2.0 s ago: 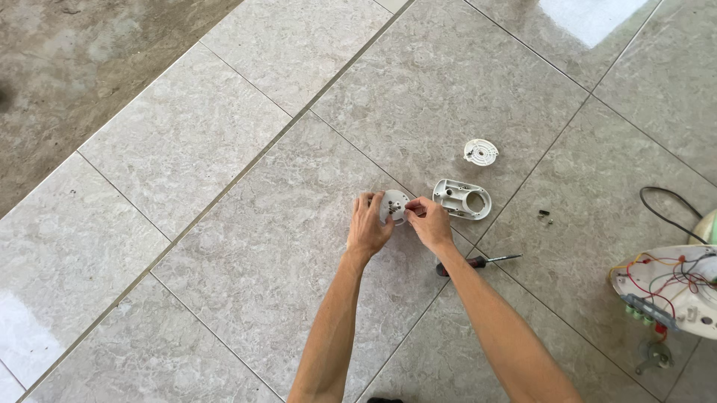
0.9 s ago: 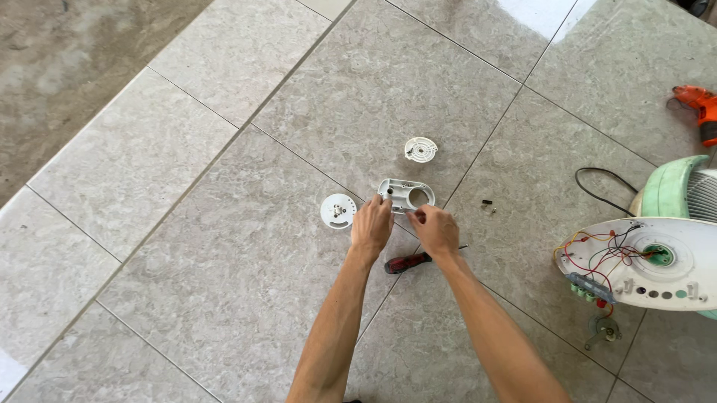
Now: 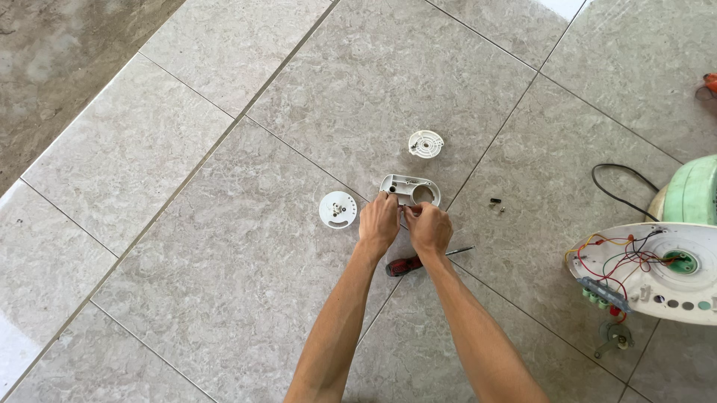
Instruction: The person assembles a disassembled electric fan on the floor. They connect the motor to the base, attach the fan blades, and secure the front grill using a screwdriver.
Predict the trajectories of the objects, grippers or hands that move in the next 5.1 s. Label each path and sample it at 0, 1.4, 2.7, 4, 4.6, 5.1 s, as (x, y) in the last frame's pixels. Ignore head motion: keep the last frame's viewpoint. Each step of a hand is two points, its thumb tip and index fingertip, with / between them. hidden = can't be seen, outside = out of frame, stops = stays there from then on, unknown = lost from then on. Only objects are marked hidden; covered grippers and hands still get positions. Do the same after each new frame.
left hand: (401, 209)/(392, 207) (318, 225)/(320, 227) (315, 209)/(315, 205) (313, 205)/(319, 193) (375, 211)/(381, 198) (482, 253)/(493, 246)
right hand: (405, 208)/(412, 210) (350, 224)/(352, 218) (343, 220)/(348, 212) (365, 235)/(365, 228) (438, 243)/(440, 234) (539, 292)/(543, 285)

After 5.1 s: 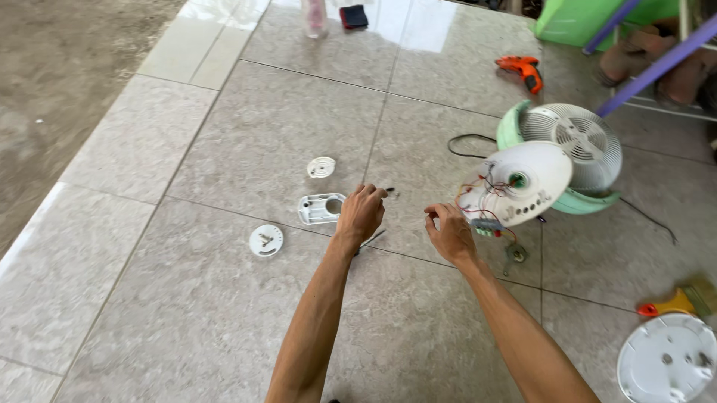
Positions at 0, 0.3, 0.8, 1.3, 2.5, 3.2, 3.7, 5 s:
white oval fan base: (515, 184) (515, 184) (504, 186) (505, 194) (499, 208) (507, 208) (502, 199) (460, 205)
wired push-button switch block: (486, 226) (486, 226) (486, 226) (486, 226) (486, 226) (486, 226) (490, 247) (457, 211)
left hand: (379, 204)/(385, 197) (426, 208)/(430, 204) (479, 190)/(478, 156) (480, 170)/(486, 160) (473, 186)/(478, 173) (469, 204)/(469, 191) (489, 263)/(506, 219) (461, 216)/(460, 205)
right hand: (429, 218)/(430, 213) (471, 223)/(473, 220) (520, 205)/(542, 204) (529, 210)/(541, 193) (526, 226)/(532, 215) (536, 224)/(533, 230) (523, 223)/(528, 217) (485, 222)/(498, 198)

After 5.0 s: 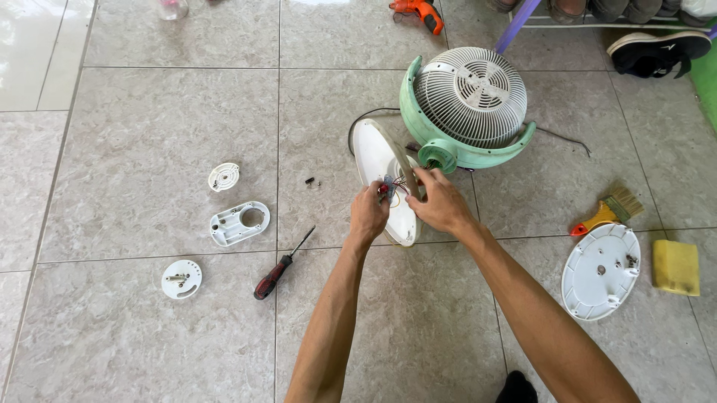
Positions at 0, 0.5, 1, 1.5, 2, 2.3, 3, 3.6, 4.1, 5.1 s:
white oval fan base: (387, 181) (386, 176) (388, 170) (389, 162) (388, 166) (388, 166) (388, 166) (366, 169) (373, 173) (376, 172)
small grey metal motor: (444, 217) (444, 217) (444, 217) (429, 232) (384, 199) (353, 201) (338, 192) (339, 187) (332, 186) (332, 186)
wired push-button switch block: (384, 188) (379, 185) (382, 188) (378, 181) (368, 167) (368, 167) (368, 167) (368, 167) (362, 164) (362, 163)
left hand: (386, 197)/(383, 185) (368, 189)/(368, 187) (416, 223)/(402, 191) (403, 217)/(396, 185) (368, 217)/(372, 181) (344, 194)/(348, 185) (333, 194)/(324, 186) (336, 191)/(324, 167) (373, 192)/(370, 172) (373, 174)/(374, 168)
right hand: (410, 202)/(418, 171) (427, 194)/(412, 170) (430, 226)/(431, 201) (426, 232)/(422, 225) (392, 193)/(385, 189) (362, 205)/(359, 192) (391, 179)/(415, 148) (380, 183)/(389, 144) (396, 182)/(394, 154) (402, 184)/(400, 152)

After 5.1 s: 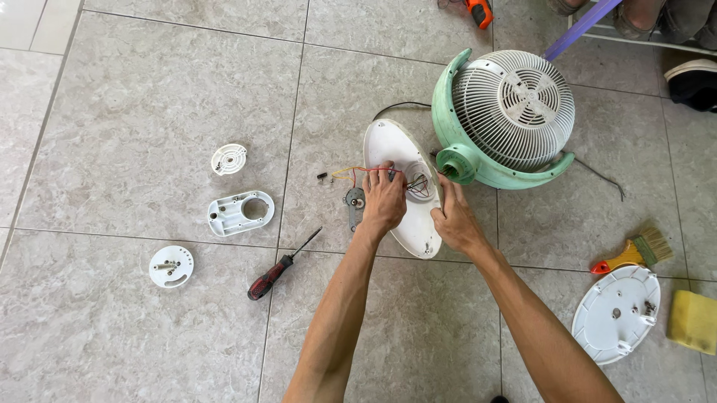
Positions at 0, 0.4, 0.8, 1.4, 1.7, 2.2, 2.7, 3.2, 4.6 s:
white oval fan base: (406, 188) (402, 188) (400, 189) (399, 187) (399, 191) (390, 183) (402, 200) stops
wired push-button switch block: (390, 174) (388, 182) (388, 182) (392, 167) (390, 168) (380, 199) (390, 214) hidden hidden
left hand: (401, 190)/(403, 182) (380, 210)/(380, 178) (384, 211)/(378, 175) (385, 191)/(381, 154) (387, 194)/(384, 164) (381, 212)/(378, 187) (363, 223)/(363, 211) (361, 227)/(356, 208) (295, 263)/(297, 251)
right hand: (436, 210)/(439, 172) (434, 211)/(438, 173) (431, 216)/(437, 175) (436, 212)/(439, 172) (431, 215)/(436, 179) (417, 213)/(416, 183) (403, 230)/(428, 188) (398, 254)/(425, 193) (365, 256)/(356, 230)

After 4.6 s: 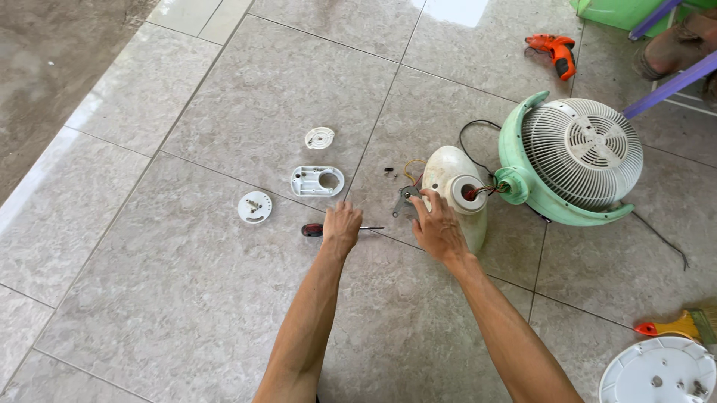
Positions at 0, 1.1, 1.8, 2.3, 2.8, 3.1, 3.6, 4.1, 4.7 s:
red and black screwdriver: (336, 229) (505, 228) (612, 240) (612, 232) (605, 248) (587, 270) (616, 300) (622, 319) (623, 297)
left hand: (353, 226)/(357, 217) (513, 224)/(503, 206) (543, 236)/(558, 218) (575, 239)/(603, 215) (572, 252)/(590, 229) (546, 265)/(567, 246) (559, 283)/(549, 261) (544, 274)/(545, 271) (544, 277)/(550, 269)
right hand: (416, 222)/(413, 198) (494, 236)/(494, 230) (592, 241)/(603, 225) (600, 235)/(616, 207) (596, 249)/(598, 238) (574, 272)/(577, 255) (599, 304)/(600, 289) (618, 330)/(619, 314) (617, 305)/(621, 295)

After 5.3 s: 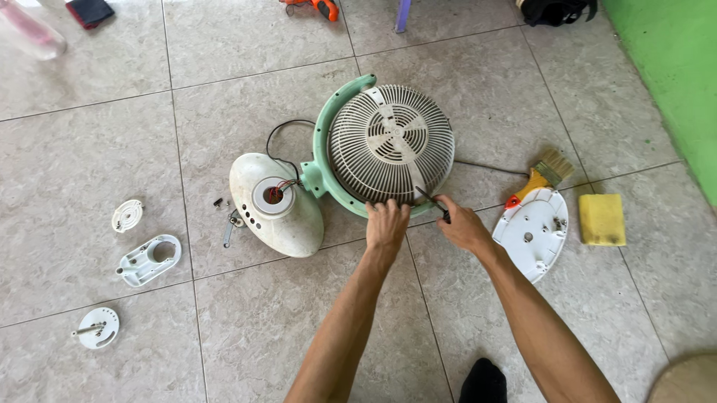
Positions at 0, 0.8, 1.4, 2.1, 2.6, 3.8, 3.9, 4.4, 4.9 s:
green fan head with white grille: (385, 147) (385, 147) (385, 147) (393, 164) (401, 178) (389, 182) stops
red and black screwdriver: (444, 210) (466, 226) (489, 185) (475, 162) (504, 147) (497, 206) (491, 205) (483, 199) (475, 193)
left hand: (394, 230)/(399, 211) (414, 202)/(422, 170) (465, 195)/(468, 148) (464, 154)/(468, 134) (472, 177)/(474, 159) (444, 230)/(459, 165) stops
right hand: (436, 220)/(437, 198) (450, 233)/(452, 222) (478, 180)/(473, 174) (470, 161)/(473, 164) (492, 143)/(496, 140) (503, 215)/(497, 203) (497, 210)/(494, 198) (480, 192)/(475, 189) (490, 188)/(488, 189)

